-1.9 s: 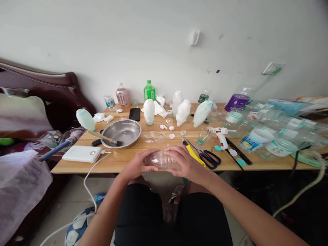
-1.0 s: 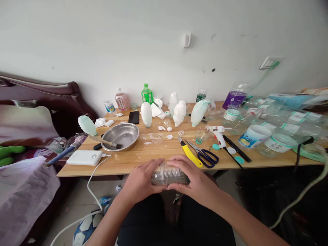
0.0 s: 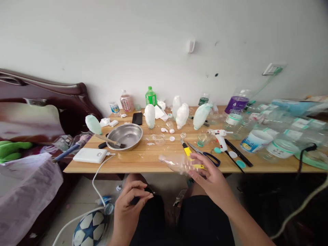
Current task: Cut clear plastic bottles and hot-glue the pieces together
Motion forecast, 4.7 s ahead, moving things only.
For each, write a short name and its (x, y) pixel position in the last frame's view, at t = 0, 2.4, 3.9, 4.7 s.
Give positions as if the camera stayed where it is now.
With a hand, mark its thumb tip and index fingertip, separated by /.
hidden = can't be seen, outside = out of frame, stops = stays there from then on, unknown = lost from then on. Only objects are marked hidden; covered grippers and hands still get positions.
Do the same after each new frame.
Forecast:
cut clear plastic bottle: (178, 164) (204, 195) (186, 204) (187, 212)
left hand: (149, 194)/(148, 198) (153, 223)/outside (198, 229)/(188, 194) (201, 243)/(191, 203)
right hand: (190, 169)/(190, 156) (223, 214)/(223, 192) (195, 193)/(191, 188) (190, 198)/(185, 189)

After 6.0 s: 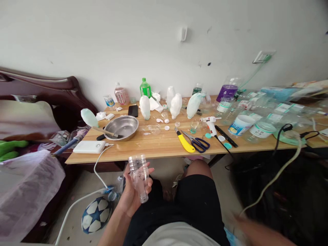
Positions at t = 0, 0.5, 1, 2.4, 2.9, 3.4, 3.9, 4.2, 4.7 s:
cut clear plastic bottle: (139, 176) (144, 178) (148, 180) (175, 181) (169, 179) (171, 181) (169, 183) (168, 182) (169, 185)

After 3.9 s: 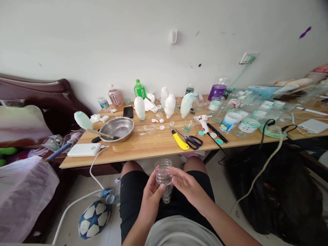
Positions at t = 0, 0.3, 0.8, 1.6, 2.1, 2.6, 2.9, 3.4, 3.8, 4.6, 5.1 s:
cut clear plastic bottle: (165, 179) (163, 178) (164, 181) (166, 185) (164, 183) (164, 182) (168, 185) (172, 193) (137, 178) (141, 180) (134, 173)
left hand: (163, 184)/(159, 168) (165, 187)/(157, 170) (168, 196)/(160, 171) (172, 202)/(165, 172) (159, 183)/(164, 173) (157, 180)/(163, 175) (166, 188)/(166, 178) (160, 186)/(178, 186) (125, 173)/(144, 165) (133, 175)/(146, 171) (124, 180)/(138, 167)
right hand: (172, 179)/(167, 169) (167, 186)/(163, 172) (174, 183)/(168, 174) (169, 195)/(163, 178) (178, 179)/(171, 170) (177, 177)/(172, 173) (171, 189)/(163, 178) (175, 198)/(165, 182) (205, 179)/(202, 196) (184, 198)/(175, 192) (149, 189)/(146, 182)

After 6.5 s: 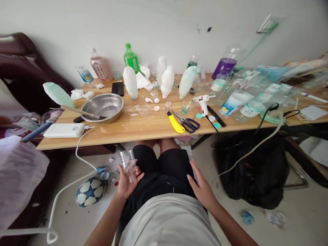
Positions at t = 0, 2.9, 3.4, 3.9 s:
cut clear plastic bottle: (128, 165) (99, 74) (113, 81) (118, 86)
left hand: (122, 164)/(136, 159) (95, 63)/(89, 59) (114, 76)/(110, 74) (120, 83)/(120, 78)

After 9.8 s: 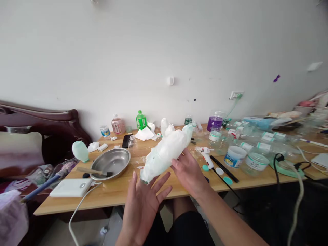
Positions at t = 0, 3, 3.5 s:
white tissue-covered bottle: (167, 152) (145, 139) (145, 139)
right hand: (173, 161)/(172, 144) (156, 210)/(155, 188) unknown

